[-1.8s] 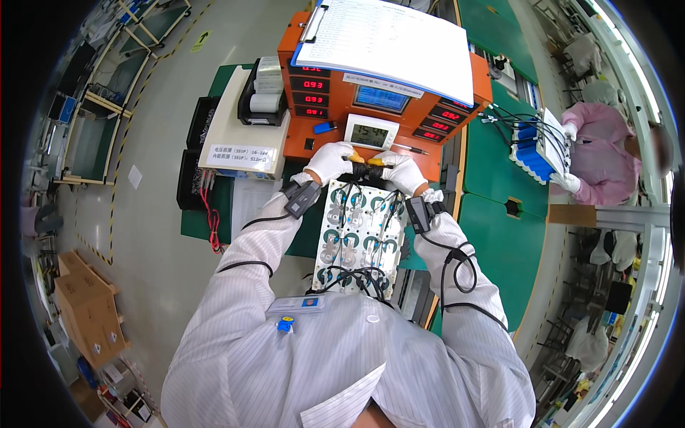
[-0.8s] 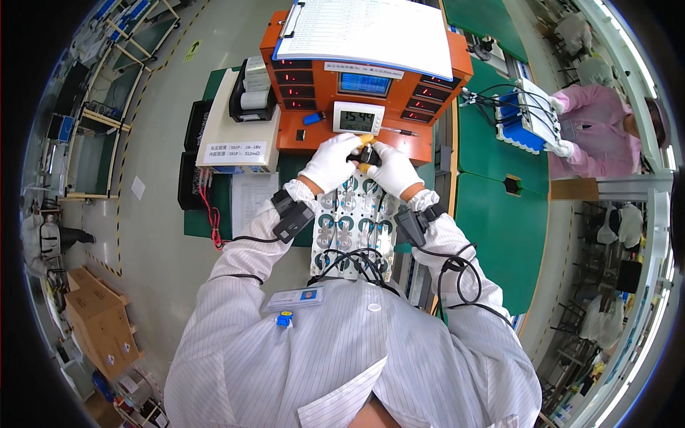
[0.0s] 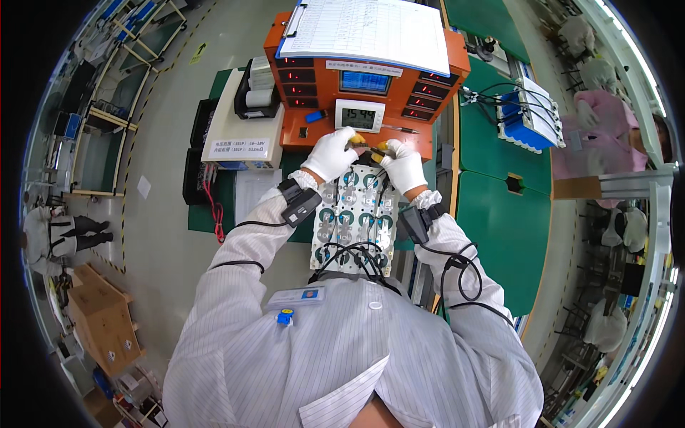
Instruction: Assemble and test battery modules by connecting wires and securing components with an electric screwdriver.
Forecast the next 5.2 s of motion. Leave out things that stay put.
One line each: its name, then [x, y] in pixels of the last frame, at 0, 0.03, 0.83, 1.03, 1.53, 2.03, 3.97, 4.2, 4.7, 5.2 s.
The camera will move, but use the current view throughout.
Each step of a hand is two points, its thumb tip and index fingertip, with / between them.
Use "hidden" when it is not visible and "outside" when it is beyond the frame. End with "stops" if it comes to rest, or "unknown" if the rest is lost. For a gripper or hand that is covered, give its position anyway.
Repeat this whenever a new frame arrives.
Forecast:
left hand: [361, 150]/[359, 143] [361, 150]/[358, 143] [359, 147]/[355, 145] [358, 148]/[354, 145] [358, 148]/[354, 144] [356, 148]/[353, 144] [313, 207]/[302, 193] [316, 261]/[306, 254] [342, 265]/[354, 265] [307, 232]/[314, 231]
right hand: [382, 157]/[380, 148] [382, 156]/[380, 148] [374, 157]/[375, 151] [374, 158]/[374, 150] [376, 158]/[374, 151] [373, 158]/[373, 153] [366, 169]/[364, 156] [361, 171]/[360, 154] [365, 166]/[365, 154] [388, 187]/[393, 182]

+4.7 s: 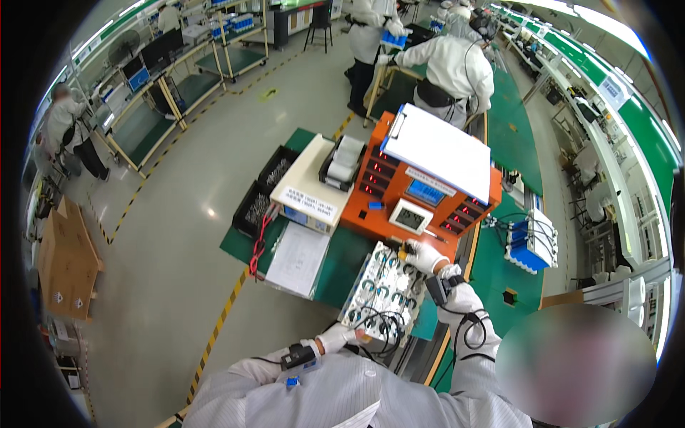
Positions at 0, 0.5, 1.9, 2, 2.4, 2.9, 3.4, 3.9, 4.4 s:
left hand: [362, 329]/[366, 334] [341, 293]/[343, 296] [389, 305]/[397, 300] [427, 369]/[436, 363] [334, 324]/[331, 317] [341, 298]/[340, 317] [355, 232]/[344, 255] [379, 226]/[360, 235] [352, 332]/[355, 325]
right hand: [400, 257]/[401, 248] [414, 278]/[416, 276] [407, 304]/[428, 282] [426, 290]/[432, 275] [455, 290]/[445, 300] [426, 260]/[430, 273] [419, 319]/[413, 328] [399, 331]/[395, 331] [380, 329]/[382, 325]

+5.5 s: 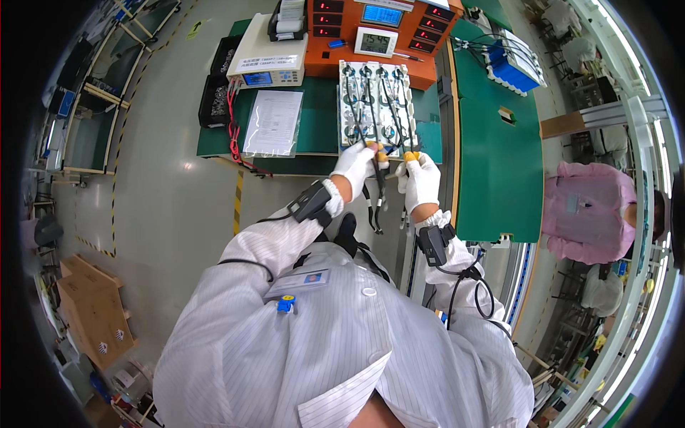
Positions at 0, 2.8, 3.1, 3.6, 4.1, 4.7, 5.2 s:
white slotted cover plate: hidden hidden hidden hidden [299, 184] [293, 172] [343, 215]
left hand: [374, 145]/[378, 145] [275, 249]/[276, 250] [276, 253]/[278, 254] [275, 256]/[278, 257] [261, 232]/[267, 230] [344, 267]/[341, 257] outside
right hand: [409, 157]/[404, 158] [332, 126]/[339, 124] [323, 131]/[329, 126] [320, 130]/[322, 124] [304, 187]/[305, 189] [310, 188]/[316, 186] [311, 193]/[316, 188]

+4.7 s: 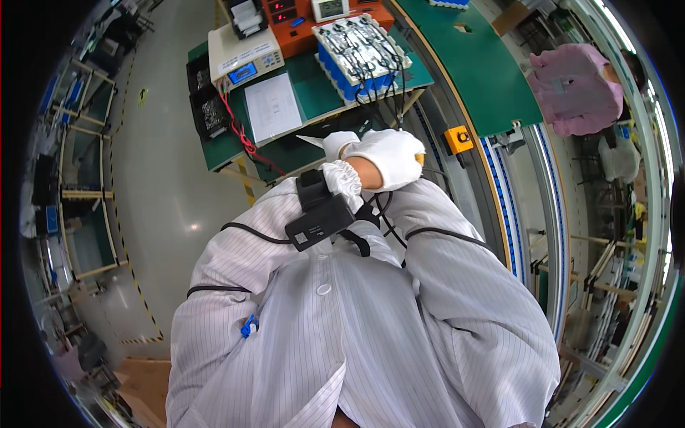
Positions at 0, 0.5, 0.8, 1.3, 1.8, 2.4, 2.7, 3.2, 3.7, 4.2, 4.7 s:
white slotted cover plate: [312, 141] [377, 157] [402, 146] [399, 141] [426, 102] [412, 55] [427, 70] [470, 101] [484, 68] [440, 59] [434, 74]
left hand: [416, 167]/[407, 164] [521, 344]/[530, 324] [474, 301]/[485, 284] [490, 207]/[475, 192] [450, 119]/[443, 115] [397, 75]/[397, 71] [408, 89]/[408, 84] [468, 133]/[461, 117] [358, 104]/[352, 98] [356, 97]/[342, 91] [350, 90]/[340, 82]
right hand: [335, 147]/[338, 145] [339, 148]/[340, 145] [341, 142]/[341, 138] [398, 129]/[394, 126] [446, 91]/[438, 91] [438, 121]/[419, 106] [463, 98]/[456, 80] [494, 96]/[483, 90] [466, 68]/[453, 71] [424, 59]/[413, 66] [425, 73]/[418, 81]

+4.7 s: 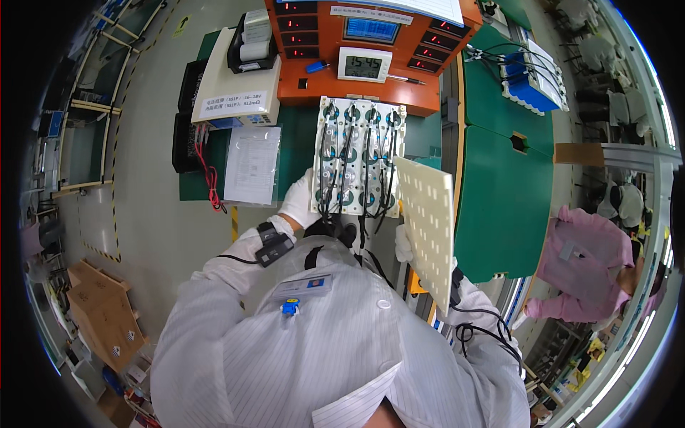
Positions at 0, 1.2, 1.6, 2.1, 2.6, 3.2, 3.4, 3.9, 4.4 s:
white slotted cover plate: [427, 230] [428, 218] [432, 204] [426, 196] [384, 169] [360, 156] [360, 157] [363, 159] [355, 150]
left hand: [332, 194]/[326, 177] [339, 221]/[334, 223] [316, 215]/[309, 206] [321, 211]/[317, 207] [349, 190]/[343, 173] [328, 157]/[306, 130] [335, 150]/[315, 130] [344, 166]/[342, 139] [334, 166]/[341, 140]
right hand: [418, 225]/[405, 228] [443, 224]/[430, 218] [449, 211]/[435, 210] [444, 205]/[432, 200] [416, 183]/[428, 165] [401, 148]/[418, 129] [391, 126]/[408, 103] [391, 138]/[407, 111] [647, 254]/[663, 260]

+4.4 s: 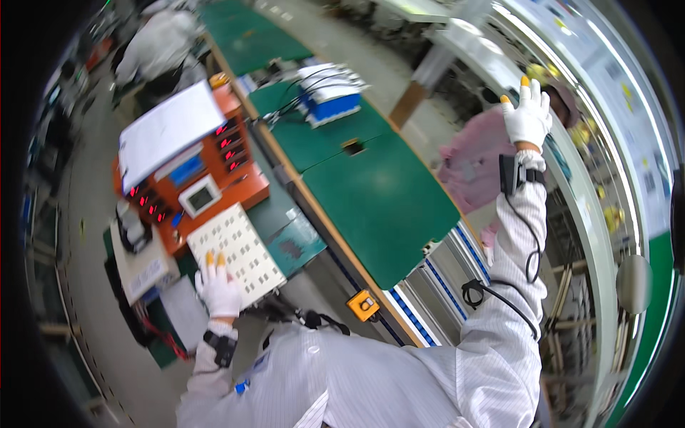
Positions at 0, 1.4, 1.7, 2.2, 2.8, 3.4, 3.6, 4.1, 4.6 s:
teal electric screwdriver: hidden [184, 324] [164, 256] [255, 211] [262, 229] [273, 246] [299, 265] [336, 284] [346, 246]
left hand: [230, 276]/[222, 257] [275, 306]/[274, 297] [250, 324]/[247, 311] [146, 312]/[145, 309] [139, 305]/[139, 303] [246, 297]/[249, 295] [251, 295]/[253, 291] [272, 297]/[273, 292] [291, 292]/[292, 287]
right hand: [506, 101]/[524, 84] [218, 279]/[234, 283] [209, 279]/[191, 254] [253, 219]/[249, 212] [256, 238]/[257, 236] [255, 259]/[253, 230] [283, 279]/[273, 243] [317, 294]/[296, 276] [321, 261]/[318, 233]

